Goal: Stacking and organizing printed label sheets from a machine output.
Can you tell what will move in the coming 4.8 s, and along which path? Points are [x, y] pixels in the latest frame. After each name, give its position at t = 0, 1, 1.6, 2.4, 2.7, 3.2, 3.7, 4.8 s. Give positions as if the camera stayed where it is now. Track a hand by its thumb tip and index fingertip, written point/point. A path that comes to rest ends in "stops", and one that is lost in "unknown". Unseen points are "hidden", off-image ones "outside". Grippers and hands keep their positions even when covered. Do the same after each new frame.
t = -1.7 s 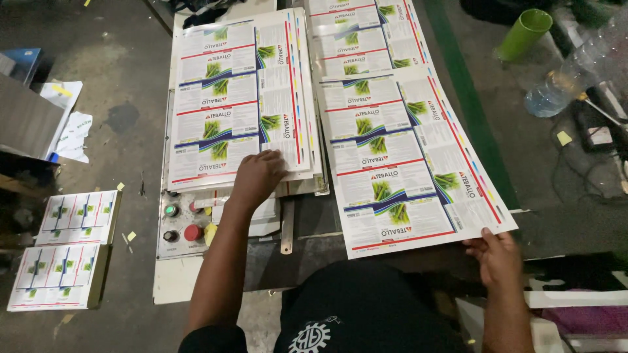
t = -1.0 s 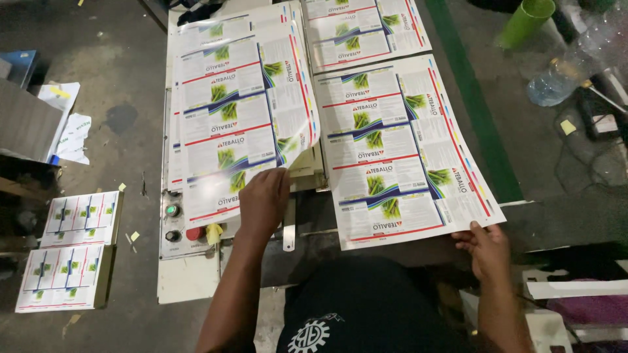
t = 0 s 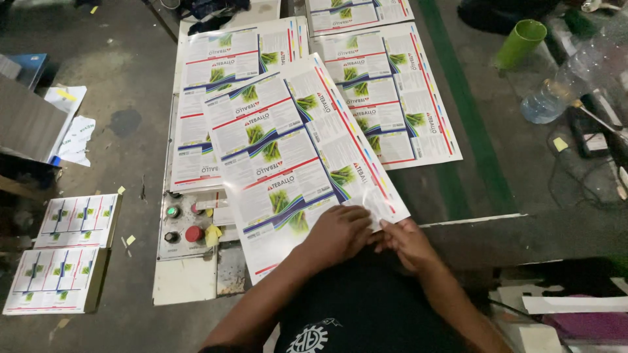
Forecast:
printed label sheet: [297, 165] [415, 162] [399, 151] [384, 37] stops
printed label sheet: [231, 74] [244, 100] [255, 125] [291, 163] [327, 165] [404, 162] [418, 161] [405, 86]
printed label sheet: hidden hidden [229, 78] [229, 78] [229, 78] [229, 78] [256, 98] [252, 112]
left hand: [367, 231]/[366, 220] [274, 162]/[272, 164] [290, 179]/[287, 180] [378, 239]/[374, 227] [336, 208]/[336, 199] [296, 185]/[289, 165] [281, 165]/[280, 162] [272, 167]/[270, 165]
right hand: [384, 223]/[377, 225] [494, 240]/[491, 234] [473, 224]/[470, 218] [384, 226]/[373, 225] [419, 218]/[413, 214] [484, 228]/[481, 221] [493, 240]/[490, 235] [424, 221]/[421, 211]

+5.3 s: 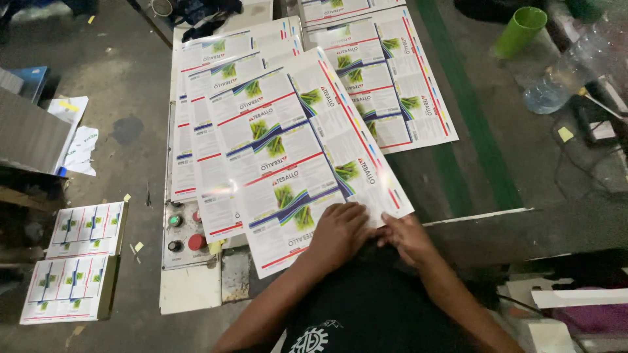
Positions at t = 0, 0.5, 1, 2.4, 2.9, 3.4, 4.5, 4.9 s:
printed label sheet: [302, 160] [400, 148] [414, 159] outside stops
printed label sheet: [221, 137] [254, 140] [247, 127] [285, 165] [387, 161] [414, 172] [377, 118] [343, 115]
printed label sheet: [231, 47] [231, 47] [231, 47] [231, 47] [231, 47] [231, 47] [226, 148] [264, 189]
left hand: [368, 228]/[363, 213] [319, 211]/[305, 187] [277, 183]/[276, 180] [375, 221]/[367, 205] [295, 194]/[283, 176] [289, 192]/[283, 171] [282, 206]/[279, 201] [354, 235]/[353, 224]
right hand: [386, 215]/[378, 211] [484, 217]/[482, 210] [495, 232]/[491, 227] [412, 210]/[405, 202] [497, 218]/[493, 203] [501, 245]/[498, 236] [444, 187]/[442, 180] [373, 236]/[365, 227]

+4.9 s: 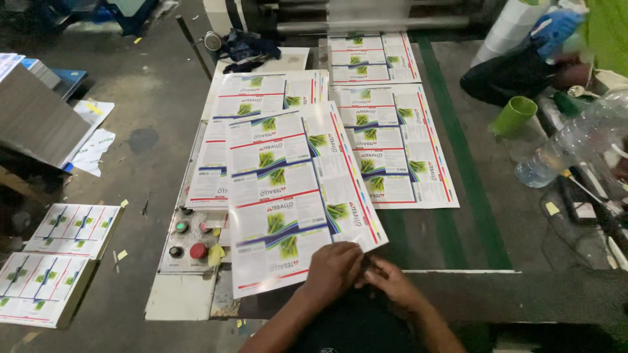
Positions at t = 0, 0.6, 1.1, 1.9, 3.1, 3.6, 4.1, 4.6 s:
printed label sheet: [299, 194] [356, 199] [418, 204] [396, 173] [415, 96] stops
printed label sheet: [250, 100] [250, 100] [250, 100] [262, 131] [349, 195] [404, 200] [411, 195] [392, 98]
left hand: [359, 261]/[359, 251] [314, 220]/[314, 209] [310, 216]/[299, 194] [292, 195]/[292, 194] [347, 246]/[347, 235] [309, 214]/[290, 189] [289, 205]/[291, 195] [288, 193]/[286, 190]
right hand: [371, 270]/[364, 261] [427, 262]/[422, 256] [477, 284]/[474, 278] [454, 247]/[452, 243] [414, 263]/[408, 258] [467, 284]/[463, 278] [465, 284]/[461, 278] [443, 251]/[443, 244]

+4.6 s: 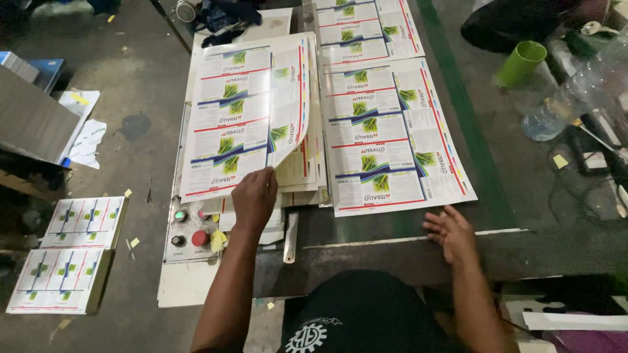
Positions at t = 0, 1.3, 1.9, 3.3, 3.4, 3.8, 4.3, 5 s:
printed label sheet: [247, 116] [394, 174] [405, 173] [380, 73] stops
printed label sheet: [297, 165] [297, 165] [297, 165] [346, 173] [362, 167] [413, 173] [413, 173] [399, 129]
printed label sheet: hidden hidden hidden [242, 109] [242, 109] [242, 109] [251, 112] [266, 131]
left hand: [274, 175]/[272, 172] [302, 192]/[284, 169] [286, 187]/[283, 180] [323, 199]/[323, 191] [308, 189]/[306, 180] [289, 185]/[281, 171] [272, 166]/[270, 166] [295, 192]/[293, 189]
right hand: [443, 214]/[443, 207] [468, 247]/[466, 237] [470, 253]/[467, 246] [433, 229]/[427, 222] [445, 232]/[441, 224] [481, 253]/[478, 244] [481, 260]/[478, 252] [454, 221]/[454, 212]

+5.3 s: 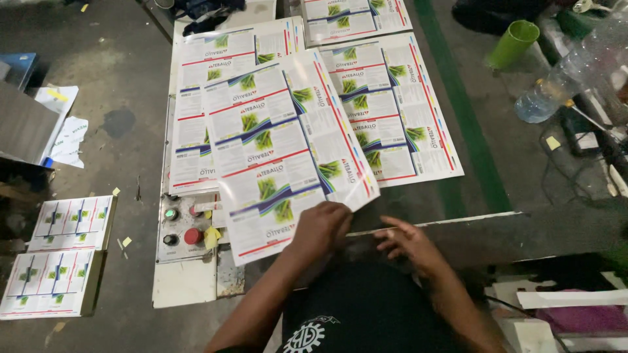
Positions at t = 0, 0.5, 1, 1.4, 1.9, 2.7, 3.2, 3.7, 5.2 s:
printed label sheet: [285, 155] [341, 169] [415, 162] [414, 166] [397, 153] [388, 86] stops
printed label sheet: [226, 61] [226, 61] [226, 61] [251, 107] [251, 118] [247, 128] [312, 171] [394, 154] [360, 51]
printed label sheet: hidden hidden hidden hidden hidden [306, 153] [219, 143] [257, 145] [294, 152]
left hand: [347, 220]/[346, 215] [343, 210]/[343, 196] [289, 178]/[281, 162] [270, 166]/[272, 165] [279, 177]/[276, 178] [283, 164]/[281, 162] [374, 233]/[371, 217] [324, 211]/[310, 185] [349, 217]/[346, 209]
right hand: [394, 229]/[388, 217] [424, 224]/[417, 219] [482, 238]/[478, 230] [482, 247]/[478, 240] [461, 227]/[456, 221] [414, 212]/[408, 203] [383, 214]/[375, 211] [461, 224]/[459, 217] [388, 224]/[380, 213]

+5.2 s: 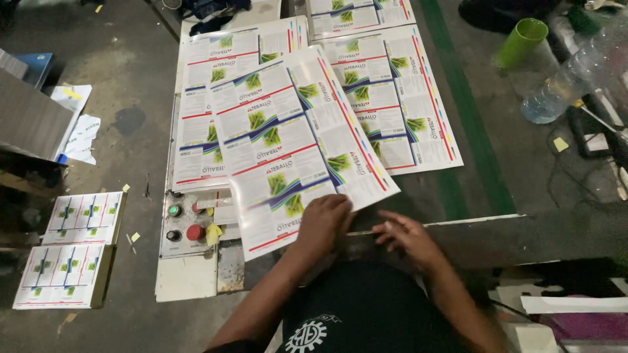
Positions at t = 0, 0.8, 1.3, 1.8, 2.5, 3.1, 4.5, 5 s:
printed label sheet: [296, 149] [402, 160] [407, 163] [390, 146] [369, 87] stops
printed label sheet: [224, 74] [224, 74] [241, 107] [238, 106] [294, 155] [362, 164] [393, 138] [385, 101]
printed label sheet: hidden hidden hidden [224, 102] [224, 102] [224, 102] [246, 120] [292, 152]
left hand: [351, 216]/[348, 208] [291, 178]/[283, 161] [270, 164]/[269, 166] [256, 147]/[252, 147] [370, 224]/[368, 218] [298, 179]/[294, 168] [277, 167]/[274, 165] [368, 223]/[364, 215]
right hand: [391, 223]/[384, 213] [469, 228]/[466, 220] [477, 242]/[474, 233] [447, 221]/[444, 215] [388, 227]/[381, 219] [448, 221]/[445, 213] [457, 201]/[455, 199] [394, 226]/[387, 215]

